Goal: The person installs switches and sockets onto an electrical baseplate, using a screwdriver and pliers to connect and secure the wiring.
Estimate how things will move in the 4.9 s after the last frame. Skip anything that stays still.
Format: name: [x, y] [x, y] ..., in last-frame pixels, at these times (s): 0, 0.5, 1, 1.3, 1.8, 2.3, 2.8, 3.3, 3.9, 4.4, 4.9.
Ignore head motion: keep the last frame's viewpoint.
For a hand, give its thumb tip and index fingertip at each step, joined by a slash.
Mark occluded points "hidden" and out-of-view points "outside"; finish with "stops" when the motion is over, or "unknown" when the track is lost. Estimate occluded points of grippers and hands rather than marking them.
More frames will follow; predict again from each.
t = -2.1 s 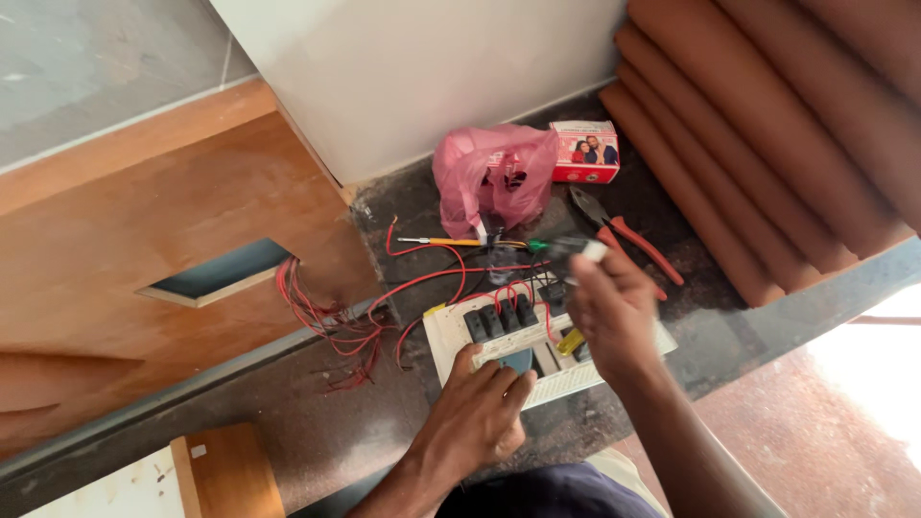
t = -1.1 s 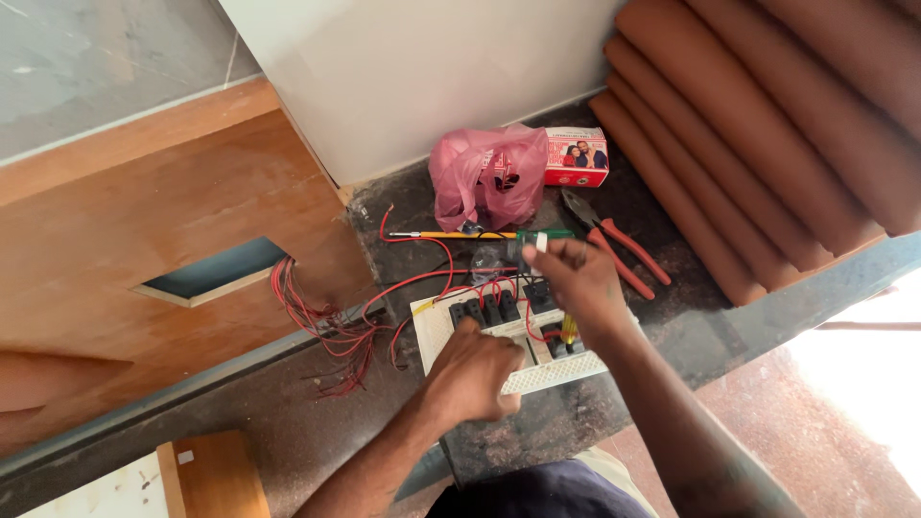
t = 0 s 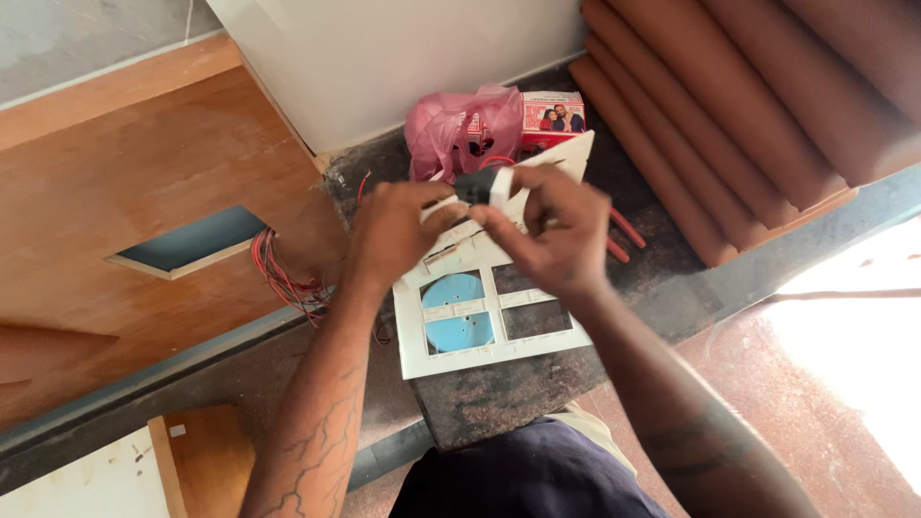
white switchboard baseplate with wired modules: [497, 219] [481, 204] [476, 206] [473, 210] [475, 218] [476, 220] [474, 221] [474, 224] [471, 224] [491, 245] [489, 276]
black and white switch module: [485, 187] [469, 208] [469, 209] [464, 210] [468, 211] [469, 212] [465, 217] [464, 208] [464, 215] [474, 257] [485, 301]
left hand: [465, 211]/[457, 201] [410, 199]/[413, 201] [407, 187]/[415, 209] [407, 189]/[416, 212] [413, 197]/[421, 209] [414, 195]/[421, 212] [409, 194]/[414, 215] [411, 193]/[416, 213] [407, 192]/[414, 216] [432, 258]/[436, 260] [439, 336]/[439, 323]
right hand: [484, 207]/[516, 203] [459, 228]/[483, 202] [460, 220]/[490, 209] [450, 220]/[484, 209] [455, 226]/[466, 171] [461, 230]/[467, 169] [458, 232]/[466, 175] [453, 217]/[463, 174] [460, 242]/[458, 173] [501, 260]/[502, 237] [518, 330]/[513, 323]

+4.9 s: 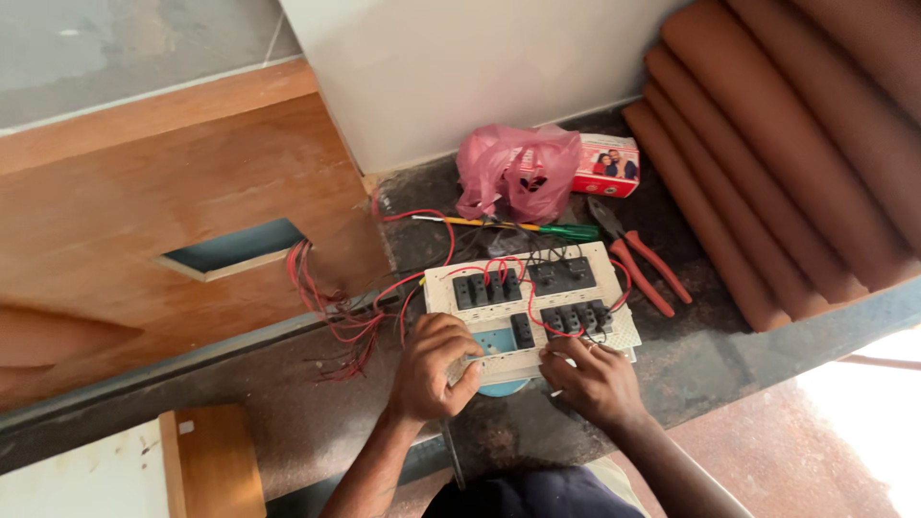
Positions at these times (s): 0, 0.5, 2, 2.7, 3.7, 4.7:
left hand: [475, 369]/[476, 355] [494, 372]/[489, 372] [482, 195]/[463, 194] [487, 203]/[486, 210] [500, 261]/[517, 262] [500, 257]/[517, 258]
right hand: [552, 368]/[547, 361] [549, 338]/[559, 340] [565, 234]/[567, 232] [490, 213]/[507, 210] [544, 279]/[537, 264] [538, 311]/[531, 304]

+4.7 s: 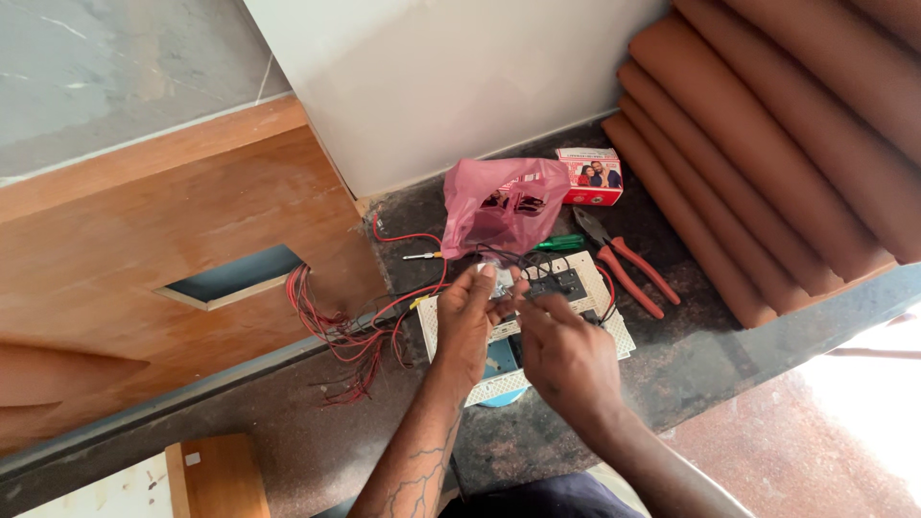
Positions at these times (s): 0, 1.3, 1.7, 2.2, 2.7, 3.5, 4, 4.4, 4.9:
black and white switch module: [498, 282] [521, 304] [519, 298] [518, 306] [509, 307] [521, 297] [531, 294] [529, 308] [507, 293]
yellow-handled screwdriver: hidden [555, 295] [545, 299] [560, 301] [537, 309] [566, 310] [583, 310] [592, 306] [570, 315]
clear plastic wrapper: [501, 278] [520, 291] [522, 290] [523, 295] [518, 298] [526, 285] [535, 279] [558, 285] [549, 280]
left hand: [487, 270]/[504, 270] [512, 296]/[528, 296] [526, 297]/[531, 288] [521, 298]/[519, 294] [516, 299]/[517, 297] [528, 301]/[526, 285] [537, 287]/[520, 282] [514, 298]/[541, 286] [475, 296]/[501, 272]
right hand: [526, 320]/[519, 313] [526, 300]/[530, 284] [526, 299]/[535, 297] [531, 296]/[529, 297] [524, 302]/[532, 296] [543, 281]/[541, 284] [559, 275]/[554, 286] [581, 272]/[574, 286] [576, 268]/[565, 277]

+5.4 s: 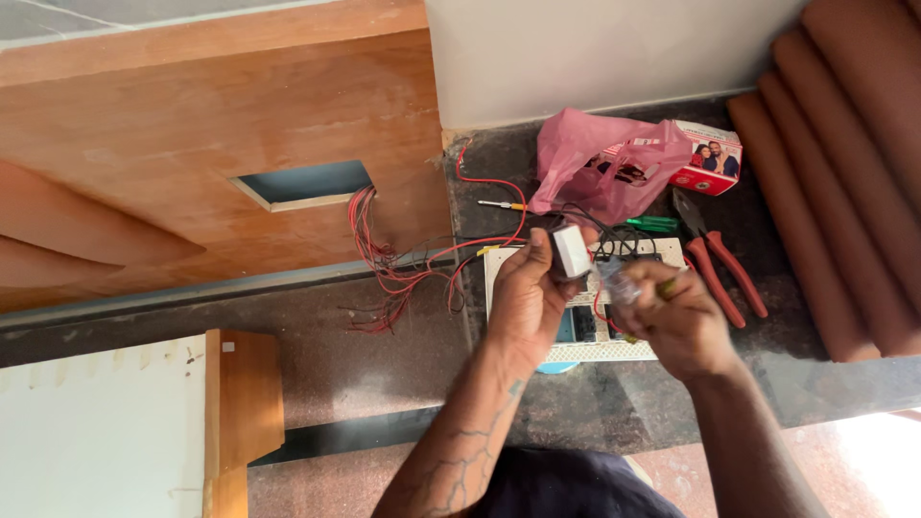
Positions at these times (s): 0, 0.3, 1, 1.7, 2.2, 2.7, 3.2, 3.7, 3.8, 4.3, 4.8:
white switchboard baseplate with wired modules: [587, 302] [587, 302] [587, 302] [587, 302] [587, 302] [587, 296] [629, 235] [601, 226] [599, 222] [593, 220] [592, 233]
black and white switch module: [568, 252] [600, 278] [552, 242] [593, 273] [599, 271] [628, 269] [605, 265] [565, 234] [562, 235] [558, 235] [563, 241]
yellow-handled screwdriver: [659, 294] [690, 296] [747, 292] [662, 348] [658, 306] [674, 320] [671, 290] [613, 267] [602, 263] [583, 271] [591, 252]
clear plastic wrapper: [617, 282] [655, 266] [740, 221] [722, 250] stops
left hand: [536, 233]/[570, 232] [603, 276]/[612, 262] [527, 224]/[552, 223] [581, 291]/[607, 259] [552, 323]/[563, 292] [537, 369]/[538, 345] [558, 240]/[558, 242] [526, 204]/[535, 232] [525, 206]/[532, 233] [522, 206]/[527, 230] [535, 209]/[537, 240]
right hand: [639, 301]/[620, 294] [692, 251]/[669, 258] [772, 233]/[760, 244] [625, 271]/[613, 277] [619, 286]/[609, 257] [650, 276]/[627, 259] [605, 291]/[610, 268] [561, 255]/[590, 237] [556, 248]/[586, 229] [548, 249]/[568, 220] [553, 245]/[576, 226]

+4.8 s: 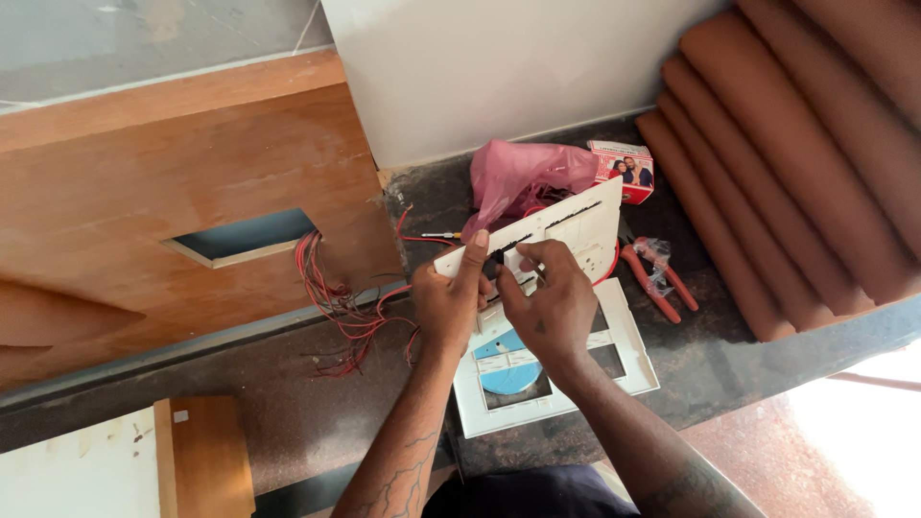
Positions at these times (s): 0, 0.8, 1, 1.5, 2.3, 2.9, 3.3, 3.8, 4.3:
left hand: [480, 239]/[487, 267] [478, 249]/[484, 283] [476, 249]/[479, 287] [479, 248]/[477, 287] [481, 245]/[476, 279] [474, 239]/[475, 266] stops
right hand: [502, 271]/[522, 251] [505, 280]/[521, 224] [506, 289]/[519, 225] [502, 289]/[521, 228] [498, 282]/[521, 224] [503, 284]/[515, 221] [503, 279]/[521, 229] [497, 265]/[520, 228] [505, 290]/[518, 227]

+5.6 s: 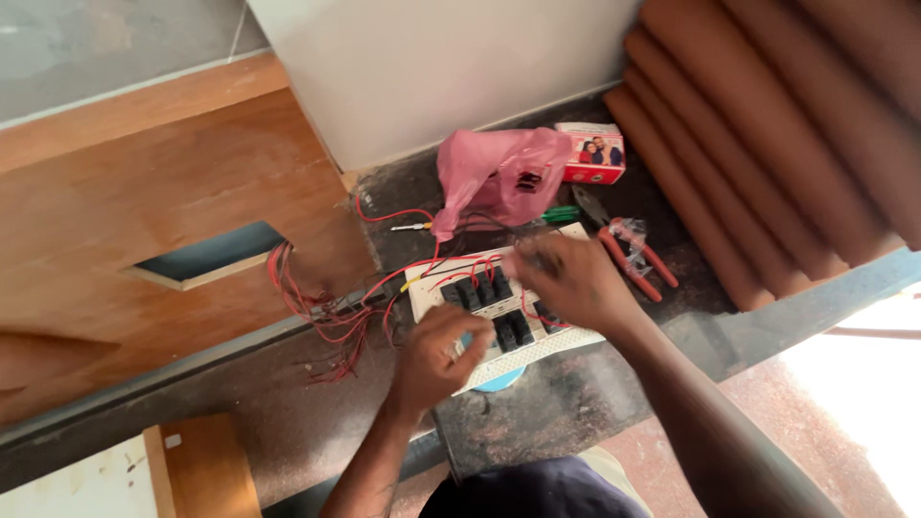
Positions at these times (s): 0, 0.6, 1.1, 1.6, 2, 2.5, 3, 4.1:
white switchboard baseplate with wired modules: [511, 305] [517, 294] [516, 288] [518, 288] [522, 288] [520, 319] stops
yellow-handled screwdriver: hidden hidden hidden hidden hidden hidden [608, 276] [583, 359]
pink plastic bag: [499, 176] [507, 158] [505, 163] [509, 161] stops
small red and white carton: hidden hidden [534, 145] [546, 151] [582, 129] [527, 246] [525, 283] [553, 288]
left hand: [490, 334]/[488, 327] [476, 273]/[476, 265] [497, 270]/[498, 264] [500, 272]/[500, 267] [493, 267]/[495, 262] [535, 279]/[505, 212] [493, 263]/[510, 232] [523, 280]/[534, 245]
right hand: [505, 268]/[515, 254] [534, 197]/[522, 185] [500, 198]/[514, 179] [544, 181]/[541, 137] [573, 156]/[613, 111] [552, 276]/[550, 220] [552, 284]/[546, 266] [580, 270]/[550, 288]

